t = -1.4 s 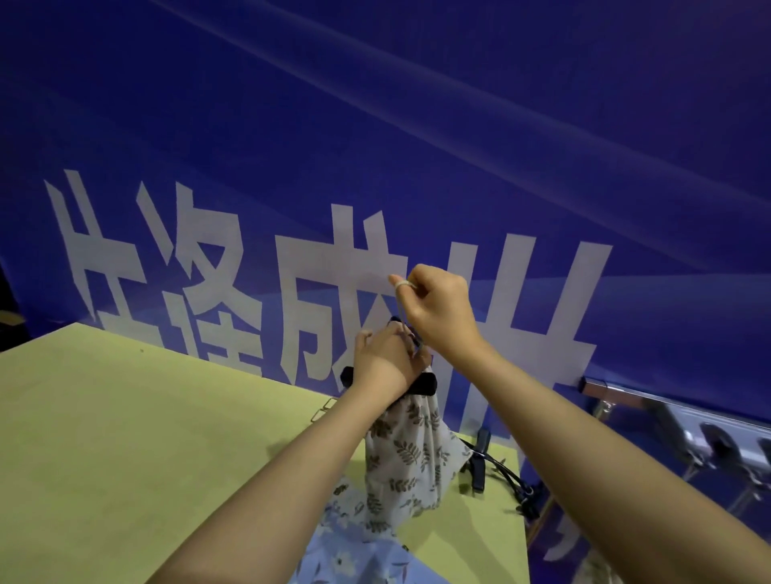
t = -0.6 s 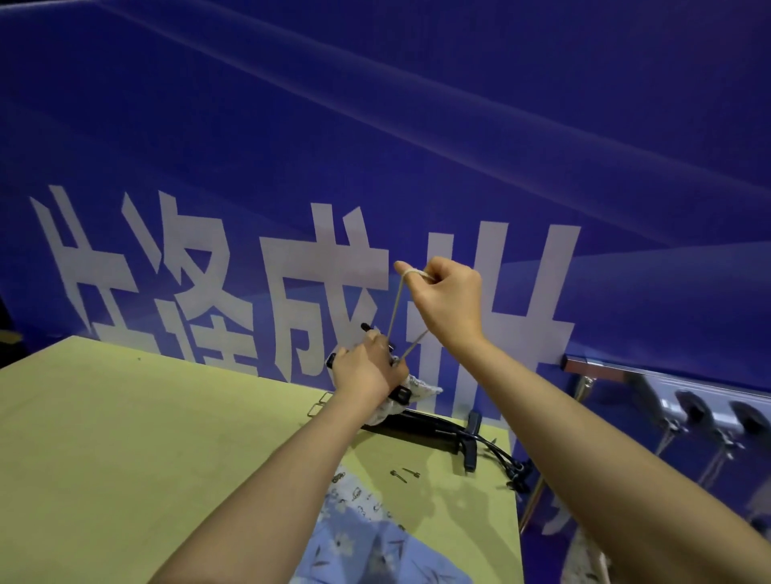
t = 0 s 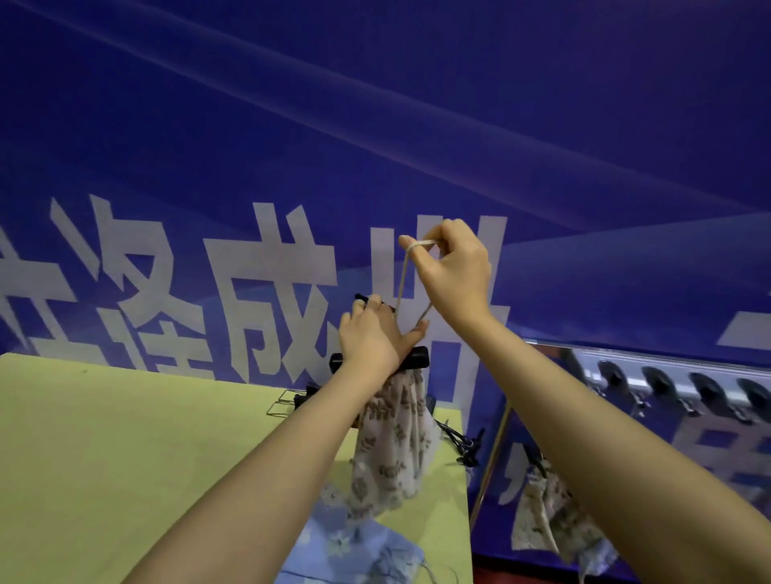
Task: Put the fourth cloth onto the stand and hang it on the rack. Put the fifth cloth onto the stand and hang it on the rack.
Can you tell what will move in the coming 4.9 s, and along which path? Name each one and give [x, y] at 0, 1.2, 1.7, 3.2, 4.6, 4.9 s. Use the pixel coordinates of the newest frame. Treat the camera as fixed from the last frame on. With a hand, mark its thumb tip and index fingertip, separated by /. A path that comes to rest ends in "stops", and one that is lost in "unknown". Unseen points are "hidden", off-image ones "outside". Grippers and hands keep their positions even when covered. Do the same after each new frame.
white leaf-print drawstring bag: [394, 443] [636, 567] [682, 575] [661, 559] stops
blue floral drawstring bag: [347, 549] [347, 549] [347, 549] [347, 549] [295, 580] [303, 583]
black hand pump: [404, 359] [755, 527] outside [751, 504] hidden hidden
left hand: [423, 315]/[378, 312] [685, 433]/[691, 454] [758, 437]/[765, 455] [547, 465]/[547, 472] [371, 521]/[380, 504] [342, 517]/[360, 482]
right hand: [405, 235]/[428, 253] [698, 408]/[743, 434] outside [586, 464]/[585, 472] [395, 500]/[389, 498] [381, 494]/[383, 496]

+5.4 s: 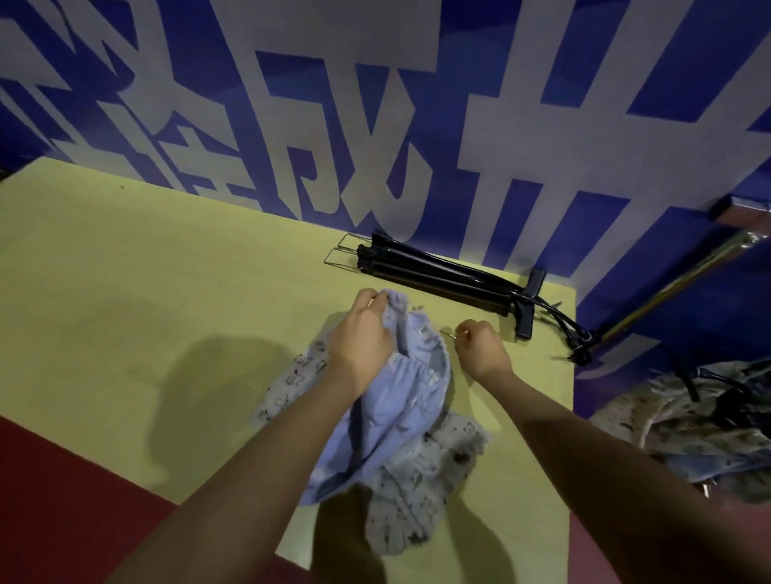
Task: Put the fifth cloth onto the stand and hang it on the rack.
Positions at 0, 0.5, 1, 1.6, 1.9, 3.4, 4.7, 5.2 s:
blue floral drawstring bag: [388, 403] [395, 407] [394, 404] [367, 387] [373, 390] [348, 385] [346, 352] [349, 355]
black hand pump: [440, 283] [440, 283] [440, 283] [438, 280] [433, 283] [482, 293] [457, 192] [399, 138]
small metal inflation needle: [449, 335] [462, 316] hidden hidden hidden hidden hidden hidden
left hand: [377, 322]/[379, 288] [396, 330]/[404, 295] [406, 332]/[405, 284] [384, 274]/[389, 244] [390, 275]/[388, 248] [389, 294]/[395, 232] [413, 249]/[392, 237] [395, 250]/[383, 231]
right hand: [462, 336]/[459, 332] [469, 319]/[467, 321] [414, 343]/[416, 345] [453, 283]/[449, 269] [439, 289]/[442, 266] [502, 315]/[494, 277] [472, 240]/[464, 219] [382, 256]/[383, 228]

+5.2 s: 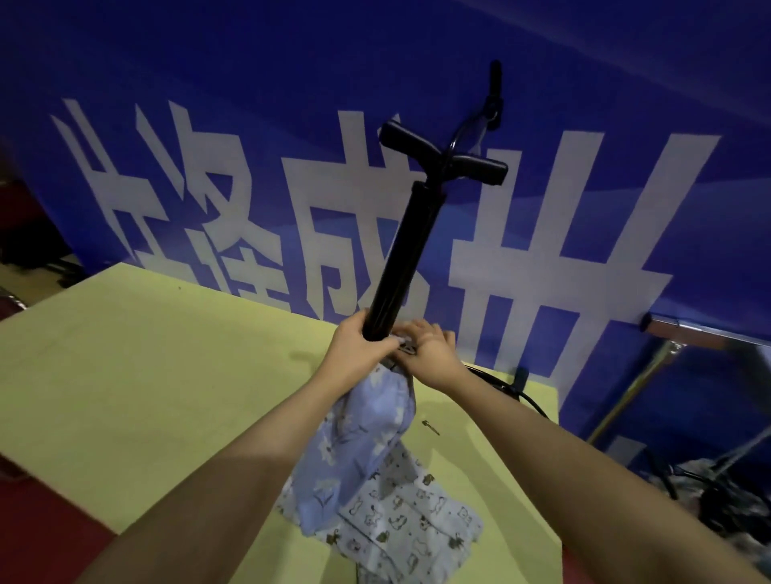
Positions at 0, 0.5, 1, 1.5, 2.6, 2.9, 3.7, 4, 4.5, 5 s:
blue floral drawstring bag: [355, 436] [362, 431] [372, 423] [392, 411] [374, 424] [379, 429] [388, 407] [386, 401] [382, 388] [470, 403]
black hand pump: [404, 265] [384, 271] [381, 273] [409, 299] [381, 336] [374, 345] [389, 343] [389, 339] [394, 285] [440, 340]
left hand: [398, 339]/[391, 325] [389, 338]/[379, 325] [382, 337]/[367, 309] [379, 354]/[376, 318] [358, 323]/[358, 260] [350, 337]/[359, 288] [379, 306]/[374, 272] [381, 297]/[366, 290] [393, 284]/[384, 266] [466, 270]/[476, 274]
right hand: [389, 344]/[390, 325] [417, 319]/[411, 325] [427, 333]/[422, 328] [390, 319]/[392, 312] [373, 360]/[387, 341] [382, 377]/[396, 349] [442, 264]/[425, 271] [442, 244]/[422, 256] [442, 142]/[420, 164] [488, 160]/[466, 181]

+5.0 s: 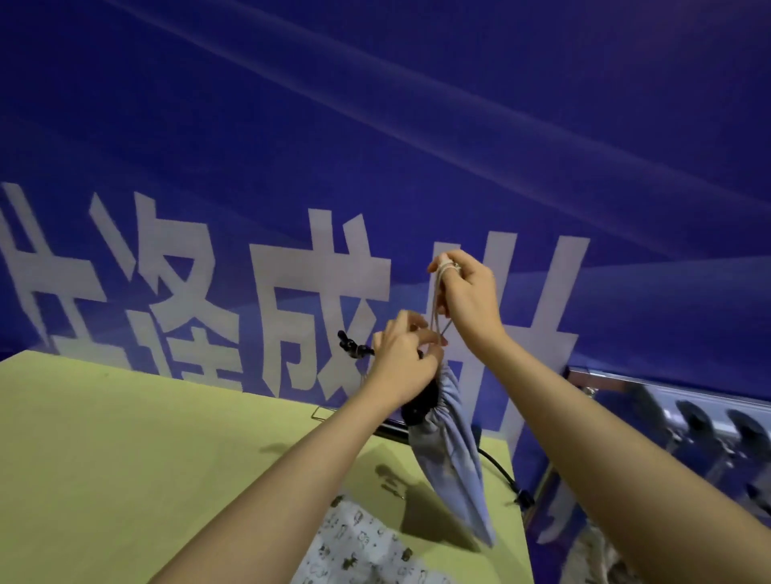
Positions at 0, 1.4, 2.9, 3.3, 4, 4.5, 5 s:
blue floral drawstring bag: [452, 458] [555, 505] outside outside outside outside outside
black hand pump: [419, 403] [659, 435] outside outside outside outside outside
left hand: [434, 341]/[441, 343] [628, 364]/[607, 376] outside outside outside outside outside
right hand: [447, 258]/[431, 272] [691, 385]/[658, 367] outside outside outside outside outside

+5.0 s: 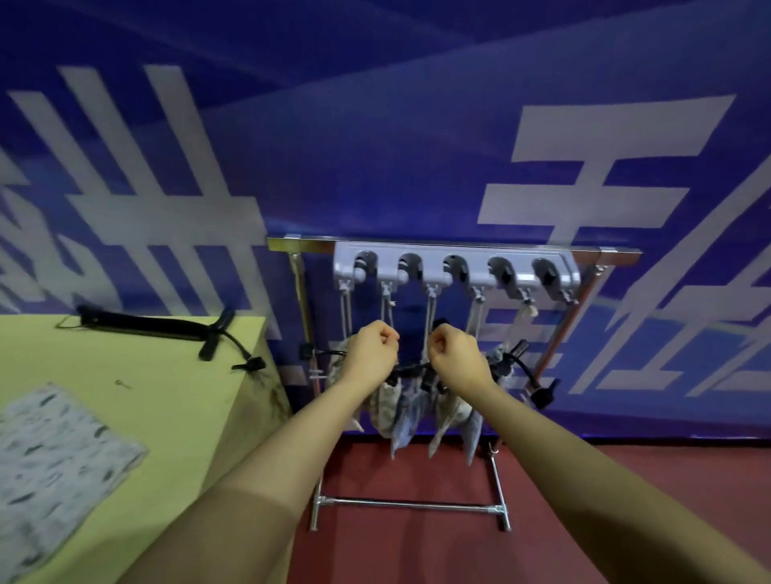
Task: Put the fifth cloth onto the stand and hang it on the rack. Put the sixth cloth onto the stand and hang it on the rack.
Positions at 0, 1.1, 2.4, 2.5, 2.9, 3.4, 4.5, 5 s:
white cartoon-print drawstring bag: [54, 470] [84, 472] [79, 456] [79, 456] [79, 459] [91, 451] [92, 428] [88, 432]
black hand pump: [151, 325] [151, 325] [151, 325] [151, 325] [151, 325] [160, 328] [143, 315] [127, 352]
left hand: [391, 337]/[400, 340] [107, 473]/[107, 462] [8, 387]/[35, 356] [18, 389]/[43, 351] [22, 390]/[38, 353] [34, 357]/[50, 326] [22, 362]/[27, 317] outside/[6, 303]
right hand: [434, 342]/[431, 347] [137, 453]/[132, 444] [122, 387]/[134, 382] [126, 378]/[136, 380] [49, 383]/[52, 384] [115, 335]/[127, 308] [90, 326]/[102, 299] [77, 361]/[73, 342]

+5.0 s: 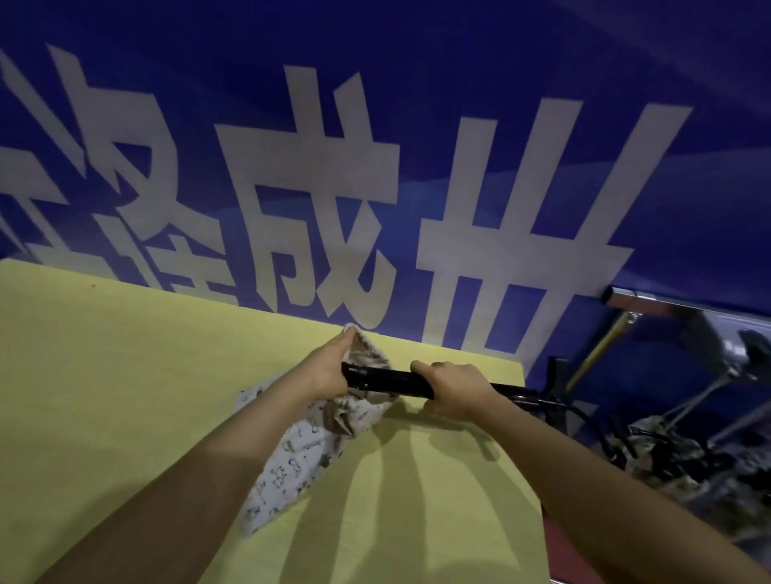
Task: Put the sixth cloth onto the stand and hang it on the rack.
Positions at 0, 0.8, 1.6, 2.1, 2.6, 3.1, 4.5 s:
white cartoon-print drawstring bag: [311, 440] [332, 405] [350, 415] [357, 422] [343, 429] [340, 381] [361, 443]
black hand pump: [434, 387] [432, 329] [398, 275] [397, 288] [396, 313] [376, 304] [370, 373]
left hand: [348, 384]/[354, 320] [373, 369]/[382, 319] [369, 342]/[356, 334] [369, 348]/[353, 338] [347, 398]/[365, 334] [346, 296]/[343, 269] [356, 295]/[356, 278]
right hand: [426, 397]/[416, 374] [420, 355]/[411, 339] [370, 370]/[374, 345] [381, 335]/[385, 311] [380, 324]/[395, 302] [359, 315]/[374, 292] [409, 353]/[418, 343]

